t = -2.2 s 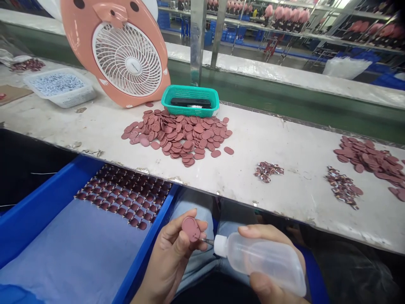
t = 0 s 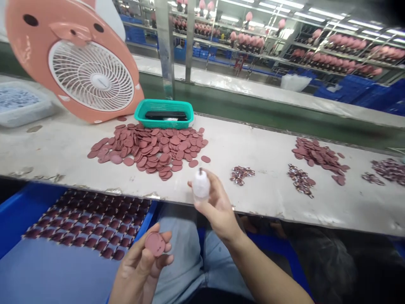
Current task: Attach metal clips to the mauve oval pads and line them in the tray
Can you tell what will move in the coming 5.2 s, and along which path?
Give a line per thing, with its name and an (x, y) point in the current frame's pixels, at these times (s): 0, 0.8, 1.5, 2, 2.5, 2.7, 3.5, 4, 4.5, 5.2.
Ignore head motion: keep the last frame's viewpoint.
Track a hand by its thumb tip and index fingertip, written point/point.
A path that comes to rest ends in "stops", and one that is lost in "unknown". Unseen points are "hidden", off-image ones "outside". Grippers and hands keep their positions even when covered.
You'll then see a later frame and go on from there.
clear plastic glue bottle: (201, 186) (200, 176) stops
mauve oval pad: (155, 244) (166, 235) (184, 249) (182, 250) (183, 249) (182, 249) (180, 247) (177, 246) (171, 247) (164, 248)
small metal clip: hidden (246, 206) (210, 241) (192, 243) (189, 249) (187, 250) (185, 255) (184, 252) (175, 246) (168, 248)
left hand: (155, 242)/(155, 227) (165, 231)/(164, 221) (184, 241)/(189, 233) (181, 244)/(191, 238) (183, 245)/(191, 239) (184, 244)/(190, 239) (185, 244)/(188, 239) (184, 242)/(187, 236) (171, 245)/(179, 236) (162, 243)/(175, 234)
right hand: (197, 200)/(200, 176) (237, 208)/(242, 203) (212, 248)/(201, 236) (192, 249)/(188, 242) (194, 251)/(185, 252) (194, 251)/(185, 251) (191, 255)/(185, 258) (189, 252)/(183, 255) (185, 250)/(176, 235) (173, 252)/(162, 251)

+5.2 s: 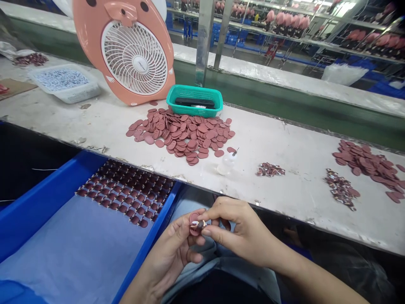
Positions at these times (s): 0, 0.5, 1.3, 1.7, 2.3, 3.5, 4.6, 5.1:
clear plastic glue bottle: (227, 164) (227, 164) (227, 164) (227, 164) (226, 165) (219, 216) (250, 238) (272, 254)
mauve oval pad: (195, 222) (181, 205) (147, 233) (150, 232) (143, 222) stops
small metal clip: (198, 224) (173, 213) (142, 232) (145, 234) hidden hidden hidden hidden
mauve oval pad: hidden hidden hidden hidden hidden (210, 257) (201, 227) (200, 227)
left hand: (194, 218)/(202, 213) (182, 216)/(174, 216) (143, 234)/(144, 236) (147, 231)/(150, 232) (196, 176)/(191, 158) (204, 257)/(211, 257) (202, 229)/(201, 216) (203, 228)/(201, 215)
right hand: (203, 228)/(194, 225) (184, 217)/(179, 211) (198, 231)/(194, 229) (199, 227)/(193, 226) (218, 174)/(228, 159) (213, 242)/(211, 209) unknown

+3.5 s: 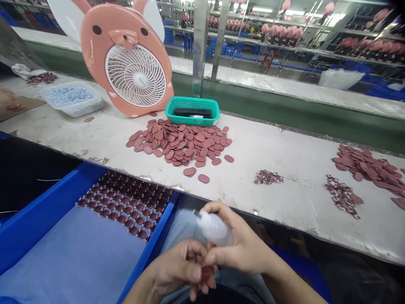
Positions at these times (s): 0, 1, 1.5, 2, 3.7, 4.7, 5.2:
clear plastic glue bottle: (214, 228) (244, 253) (266, 271) (263, 264) (230, 173) stops
mauve oval pad: (206, 272) (195, 240) (194, 240) (194, 241) hidden (214, 234) (209, 239)
small metal clip: hidden hidden hidden hidden (267, 183) (237, 227) (222, 238)
left hand: (198, 272)/(208, 272) (195, 242)/(196, 228) stops

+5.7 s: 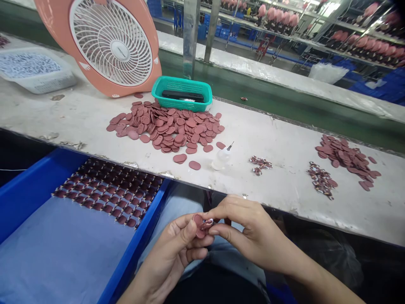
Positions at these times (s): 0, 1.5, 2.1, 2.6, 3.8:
mauve oval pad: (199, 225) (196, 227) (199, 231) (199, 227) (171, 197)
small metal clip: (208, 223) (203, 236) (206, 244) (205, 235) (162, 208)
left hand: (199, 220)/(205, 222) (200, 221)/(202, 221) (204, 227)/(205, 225) (205, 221)/(205, 222) (168, 210)/(168, 207)
right hand: (211, 229)/(203, 221) (209, 234)/(199, 235) (213, 240)/(199, 242) (211, 233)/(201, 233) (186, 209)/(178, 202)

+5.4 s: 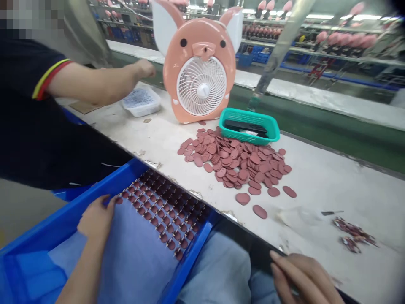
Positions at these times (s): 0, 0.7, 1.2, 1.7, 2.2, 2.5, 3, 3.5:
clear plastic glue bottle: (299, 220) (333, 251) (324, 287) outside outside outside hidden outside
mauve oval pad: (118, 200) (141, 214) stops
small metal clip: (113, 203) (137, 214) stops
mauve oval pad: (260, 211) (266, 243) (285, 283) (253, 255) outside outside stops
left hand: (120, 193)/(115, 196) (270, 249)/(273, 251) outside/(294, 284) (262, 257)/(253, 244) outside/(295, 293) outside/(301, 299) outside/(300, 299) outside/(304, 300)

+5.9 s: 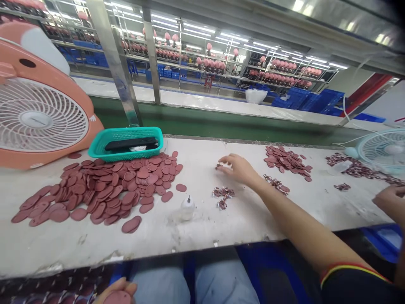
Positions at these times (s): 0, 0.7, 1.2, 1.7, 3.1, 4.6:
small metal clip: (219, 166) (217, 180) stops
small metal clip: (221, 204) (233, 208) (235, 202) outside outside outside
right hand: (218, 169)/(218, 166) (230, 214)/(232, 205) (239, 209)/(233, 206) outside outside outside

